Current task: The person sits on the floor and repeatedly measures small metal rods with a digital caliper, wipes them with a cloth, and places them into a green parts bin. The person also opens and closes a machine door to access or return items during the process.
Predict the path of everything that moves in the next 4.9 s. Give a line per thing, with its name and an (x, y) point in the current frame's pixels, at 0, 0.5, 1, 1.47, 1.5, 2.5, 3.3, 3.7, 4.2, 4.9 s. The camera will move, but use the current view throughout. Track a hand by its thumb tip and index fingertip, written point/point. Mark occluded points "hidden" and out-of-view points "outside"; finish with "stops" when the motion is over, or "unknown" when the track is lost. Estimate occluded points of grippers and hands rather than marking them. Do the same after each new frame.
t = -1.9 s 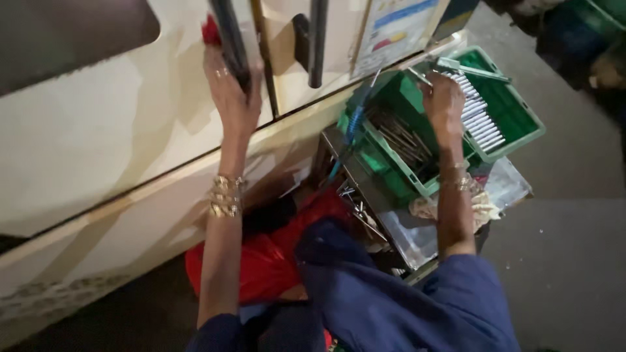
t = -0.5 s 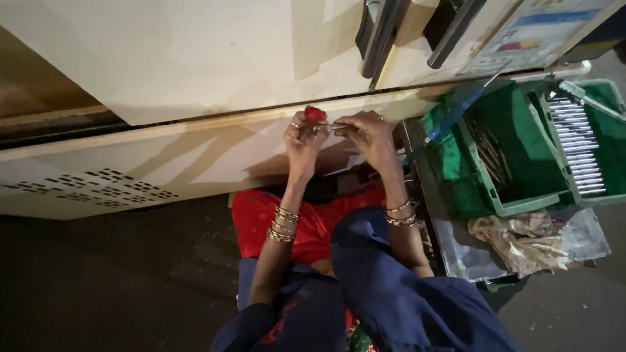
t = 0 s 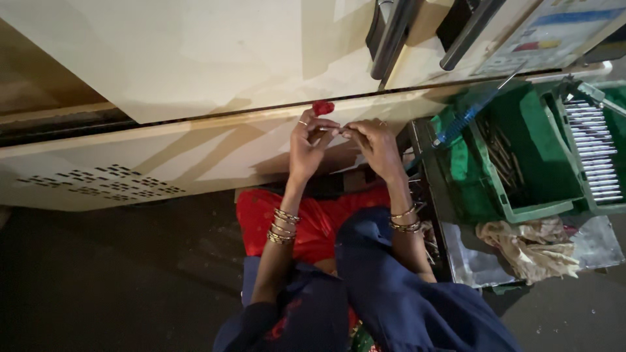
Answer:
shiny hollow metal rod: (337, 129) (332, 140) (333, 138) (329, 143) (329, 145) (358, 116) (359, 129) (358, 132) (355, 134) (347, 135)
left hand: (336, 130)/(326, 113) (335, 149)/(331, 122) (333, 140)/(325, 120) (332, 147)/(326, 127) (332, 148)/(326, 128) (338, 140)/(310, 101) (342, 142)/(329, 109) (338, 144)/(333, 111) (345, 142)/(341, 115) (335, 141)/(330, 114)
right hand: (350, 132)/(348, 124) (348, 140)/(344, 132) (347, 138)/(345, 139) (343, 148)/(340, 144) (343, 149)/(340, 144) (356, 129)/(350, 128) (364, 136)/(362, 120) (365, 133)/(366, 122) (360, 139)/(360, 124) (359, 139)/(358, 126)

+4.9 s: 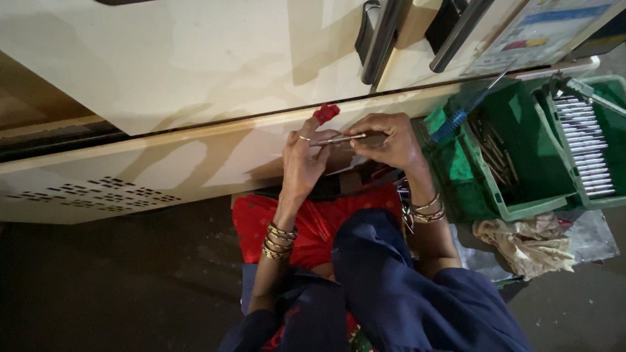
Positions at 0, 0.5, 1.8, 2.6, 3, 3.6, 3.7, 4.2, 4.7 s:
left hand: (328, 146)/(322, 118) (327, 143)/(320, 123) (326, 140)/(322, 125) (333, 150)/(325, 119) (328, 141)/(314, 111) (327, 140)/(323, 118) (326, 141)/(323, 118) (329, 140)/(309, 107) (339, 140)/(329, 109)
right hand: (352, 143)/(350, 130) (350, 141)/(350, 133) (353, 153)/(346, 124) (357, 146)/(356, 135) (353, 141)/(347, 123) (348, 135)/(349, 120) (350, 133)/(348, 117) (356, 129)/(352, 119) (352, 125)/(345, 118)

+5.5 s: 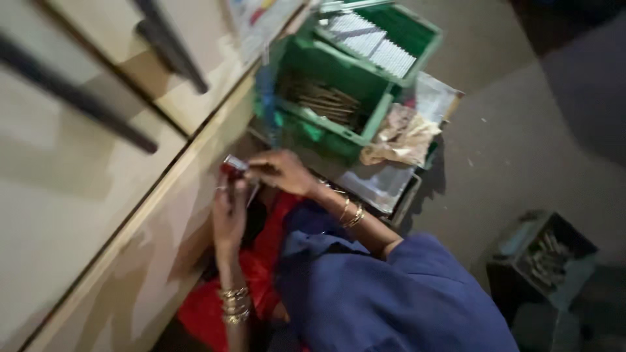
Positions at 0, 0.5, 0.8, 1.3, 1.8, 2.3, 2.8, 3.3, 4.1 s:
shiny hollow metal rod: (245, 168) (238, 178) (228, 177) (290, 157) (300, 175) (296, 183) (291, 192) (227, 194) (300, 159)
crumpled beige cloth: (401, 137) (401, 137) (401, 137) (405, 143) (350, 195) (345, 199) (338, 200) (344, 190) (386, 173)
left hand: (241, 180)/(235, 163) (223, 168)/(225, 154) (198, 169)/(202, 163) (263, 143)/(273, 141) (303, 168)/(303, 153) (305, 182)/(312, 171) (284, 179)/(295, 173) (193, 179)/(212, 177) (269, 132)/(286, 119)
right hand: (253, 172)/(247, 161) (267, 188)/(262, 188) (383, 134)/(377, 135) (425, 131)/(424, 126) (302, 192)/(299, 160) (301, 195)/(295, 188) (297, 206)/(294, 202) (339, 176)/(336, 162) (394, 127)/(398, 124)

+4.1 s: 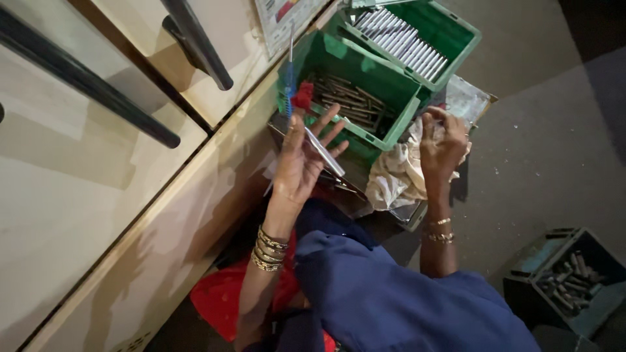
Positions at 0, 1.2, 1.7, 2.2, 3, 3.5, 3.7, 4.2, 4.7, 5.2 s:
shiny hollow metal rod: (323, 152) hidden (249, 190) (92, 300) outside outside outside (234, 191) (223, 185) (244, 192)
blue air blow gun: (290, 86) (290, 86) (291, 78) (188, 271) (113, 346) (145, 323) (197, 238) (322, 63) (296, 81) (285, 93)
left hand: (293, 122)/(311, 110) (310, 160)/(312, 151) (226, 178)/(235, 175) (54, 316)/(60, 310) outside outside outside (235, 193)/(233, 184) (221, 180)/(227, 170) (229, 180)/(237, 173)
right hand: (423, 122)/(428, 119) (338, 135)/(341, 125) (280, 92)/(299, 80) (207, 280)/(183, 266) outside/(131, 329) (161, 336)/(140, 306) (200, 254)/(194, 223) (307, 65)/(324, 67) (277, 98)/(310, 68) (286, 147)/(282, 132)

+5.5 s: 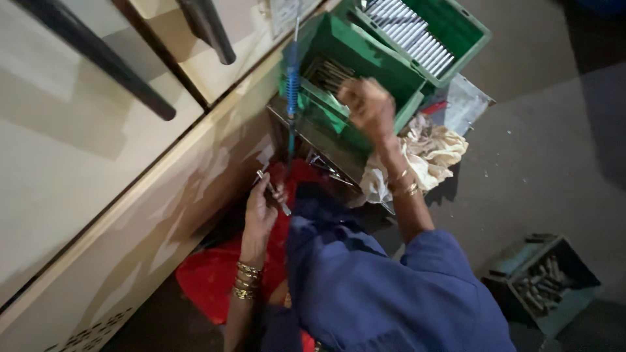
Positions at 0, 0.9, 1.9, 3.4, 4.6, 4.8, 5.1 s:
shiny hollow metal rod: (274, 193) (312, 157) (269, 164) (136, 131) (245, 149) (237, 154) (236, 158)
digital caliper: outside outside outside outside (268, 120) (259, 125) (253, 129)
left hand: (263, 174)/(269, 180) (317, 156)/(314, 148) (258, 145)/(269, 147) (139, 103)/(158, 106) (232, 154)/(244, 164) (227, 161)/(239, 166) (224, 168)/(236, 149)
right hand: (346, 95)/(345, 90) (437, 109)/(439, 109) (382, 26)/(394, 1) outside (280, 143)/(271, 99) (276, 149)/(267, 104) (274, 151)/(264, 107)

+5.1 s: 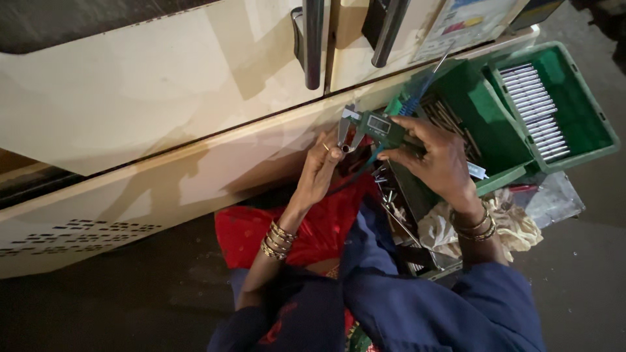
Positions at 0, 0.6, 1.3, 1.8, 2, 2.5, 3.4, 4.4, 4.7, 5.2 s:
shiny hollow metal rod: (345, 149) (344, 151) (347, 152) (346, 152) (346, 152) (345, 152) (332, 159) (310, 139) (322, 215) (299, 157)
digital caliper: (397, 133) (395, 136) (398, 135) (399, 135) (399, 135) (400, 135) (392, 137) (387, 122) (391, 120) (378, 127)
left hand: (335, 152)/(345, 141) (335, 150)/(348, 137) (336, 151)/(345, 151) (338, 149)/(340, 157) (337, 150)/(335, 160) (338, 151)/(345, 154) (324, 158)/(339, 142) (316, 137)/(304, 120) (326, 211)/(328, 210) (307, 171)/(308, 159)
right hand: (382, 159)/(396, 119) (395, 159)/(390, 116) (389, 156)/(395, 121) (389, 157)/(394, 120) (390, 157)/(395, 121) (387, 155)/(392, 119) (380, 163)/(390, 116) (380, 134)/(392, 111) (383, 133)/(396, 114) (370, 141)/(381, 119)

